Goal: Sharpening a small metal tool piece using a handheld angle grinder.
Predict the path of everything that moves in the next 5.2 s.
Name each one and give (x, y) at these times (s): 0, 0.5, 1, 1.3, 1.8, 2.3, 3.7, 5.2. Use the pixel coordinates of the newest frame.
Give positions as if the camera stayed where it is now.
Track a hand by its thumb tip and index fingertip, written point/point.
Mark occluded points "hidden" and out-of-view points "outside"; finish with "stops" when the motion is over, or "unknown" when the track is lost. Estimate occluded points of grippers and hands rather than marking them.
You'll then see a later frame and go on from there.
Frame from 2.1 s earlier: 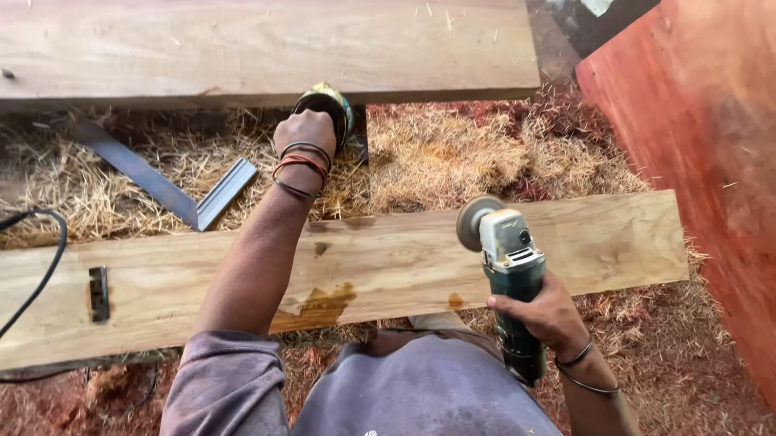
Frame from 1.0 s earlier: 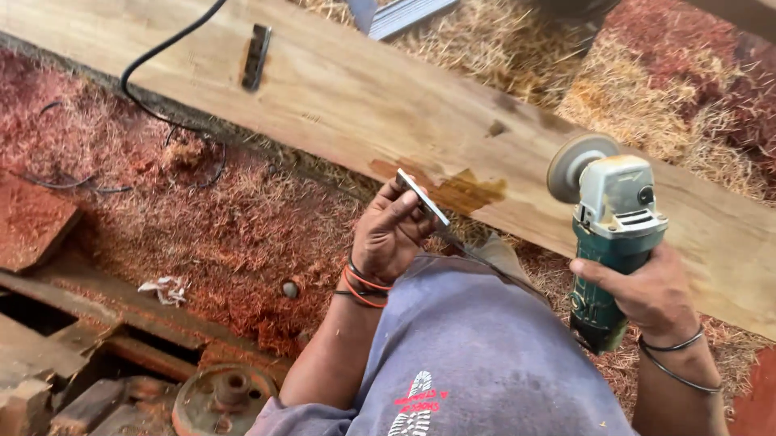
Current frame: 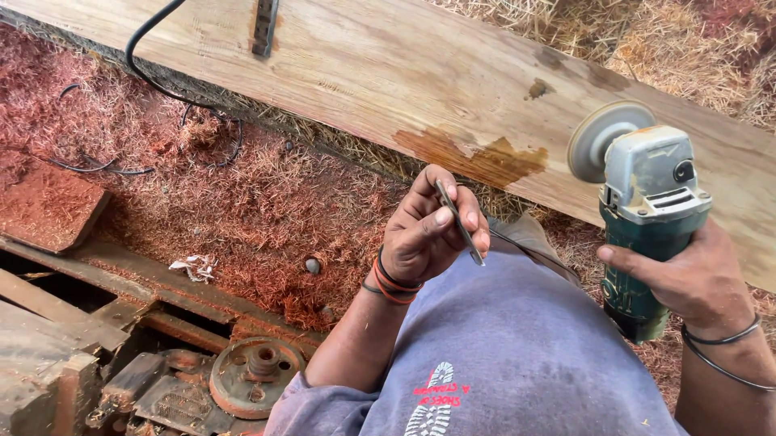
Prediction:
green and silver angle grinder: (649, 216) (649, 216) (650, 220) (649, 218) (666, 201) (646, 206) (595, 209) (570, 209)
slotted metal planer blade: (460, 222) (466, 222) (459, 203) (462, 206) (480, 192) (483, 179) (481, 170) (476, 170)
left hand: (445, 213)/(449, 194) (447, 216)/(452, 199) (446, 198)/(443, 175) (464, 219)/(467, 198) (473, 199)/(478, 196) (470, 194)/(475, 194) (463, 178)/(458, 190) (463, 177)/(463, 179)
right hand: (610, 259)/(636, 215) (612, 261)/(636, 214) (609, 264)/(635, 218) (607, 262)/(634, 210) (618, 234)/(674, 197) (603, 243)/(644, 208) (562, 255)/(593, 200) (538, 255)/(564, 205)

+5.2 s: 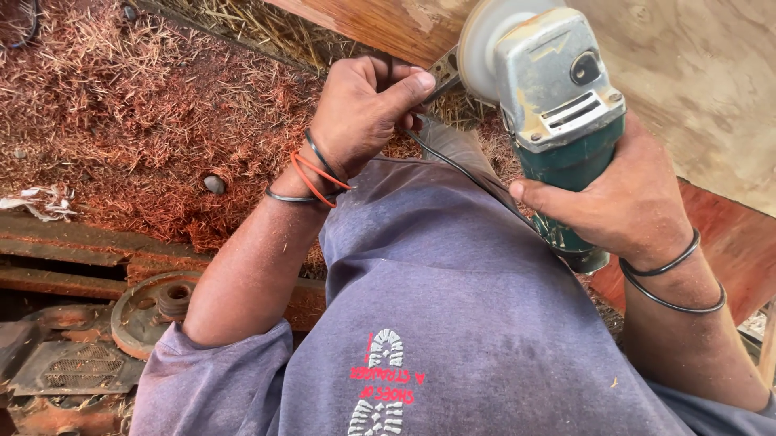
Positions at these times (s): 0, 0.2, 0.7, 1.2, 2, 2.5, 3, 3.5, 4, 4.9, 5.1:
green and silver angle grinder: (565, 131) (574, 126) (584, 124) (592, 116) (602, 108) (577, 121) (588, 114) (601, 104) (597, 108) (588, 111) (593, 107)
slotted metal planer blade: (441, 74) (445, 71) (446, 69) (449, 67) (455, 66) (446, 73) (451, 66) (455, 63) (452, 68) stops
right hand: (522, 193)/(555, 125) (531, 188)/(564, 123) (539, 188)/(571, 119) (547, 176)/(583, 114) (554, 173)/(594, 106) (535, 182)/(567, 118) (549, 176)/(579, 118) (558, 166)/(589, 106) (554, 173)/(582, 111) (551, 173)/(580, 107) (557, 170)/(586, 104)

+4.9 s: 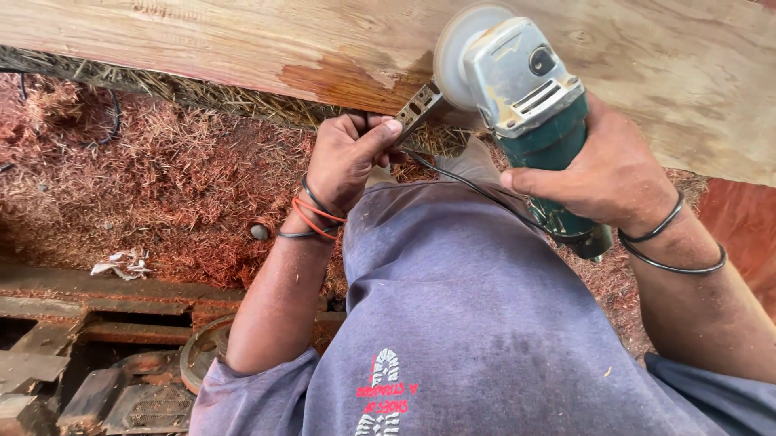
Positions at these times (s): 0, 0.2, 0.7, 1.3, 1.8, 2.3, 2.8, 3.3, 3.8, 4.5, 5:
green and silver angle grinder: (540, 121) (544, 116) (562, 111) (532, 131) (525, 140) (537, 130) (547, 120) (558, 117) (542, 125) (542, 124) (530, 137)
right hand: (516, 183)/(535, 118) (520, 180)/(540, 114) (536, 176)/(556, 115) (513, 194)/(528, 132) (508, 202)/(522, 133) (516, 193)/(535, 128) (525, 184)/(545, 122) (534, 181)/(558, 117) (521, 189)/(536, 127) (520, 186)/(538, 121) (510, 199)/(525, 131)

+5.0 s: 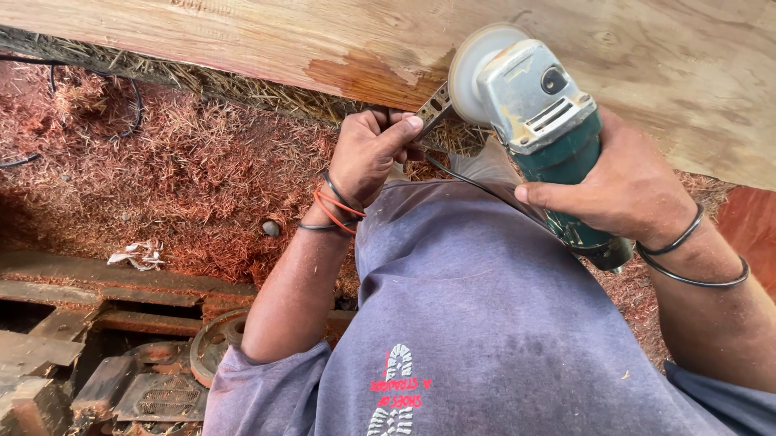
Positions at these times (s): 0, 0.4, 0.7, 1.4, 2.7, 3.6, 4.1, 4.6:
green and silver angle grinder: (552, 137) (558, 133) (562, 130) (578, 115) (567, 123) (586, 108) (568, 114) (560, 124)
right hand: (529, 200)/(546, 131) (534, 198)/(550, 129) (536, 195)/(553, 129) (549, 179)/(577, 119) (540, 185)/(561, 120) (555, 174)/(576, 122) (544, 180)/(567, 118) (537, 190)/(556, 124)

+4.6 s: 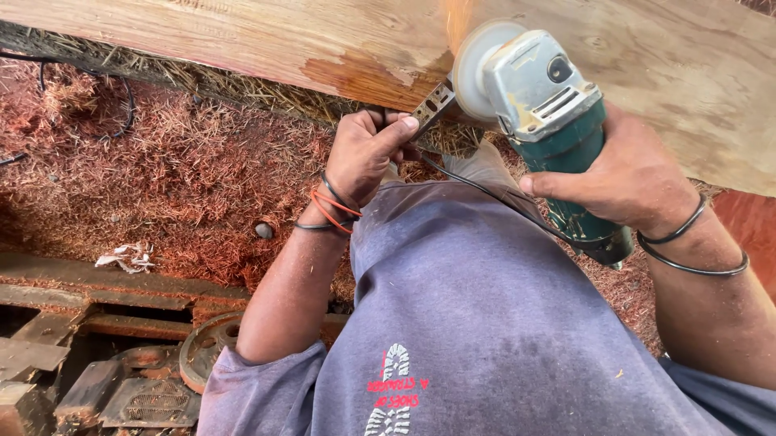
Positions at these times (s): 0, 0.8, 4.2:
green and silver angle grinder: (554, 126) (560, 116) (679, 127)
left hand: (409, 127)/(412, 127) (408, 124)/(410, 126) outside
right hand: (533, 190)/(550, 126) (536, 179)/(559, 119) (635, 172)/(653, 121)

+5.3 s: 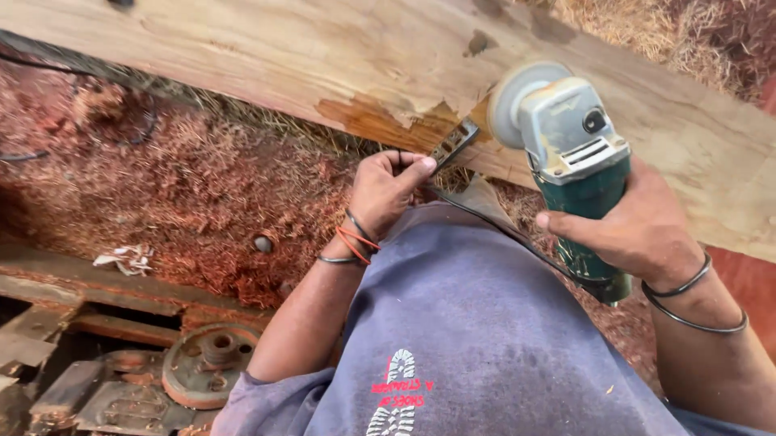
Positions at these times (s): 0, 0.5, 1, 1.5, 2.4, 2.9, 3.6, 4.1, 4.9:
green and silver angle grinder: (578, 173) (547, 182) (534, 189) (549, 173) (574, 161) (532, 184) (546, 173) (559, 161) (547, 168)
slotted metal planer blade: (447, 148) (441, 146) (433, 152) (433, 146) (441, 141) (431, 148) (435, 143) stops
right hand: (548, 224)/(572, 173) (522, 235)/(546, 178) (511, 241)/(530, 186) (523, 229)/(549, 174) (543, 215)/(563, 166) (510, 237)/(525, 183) (522, 229)/(540, 173) (531, 217)/(549, 167) (522, 224)/(544, 167)

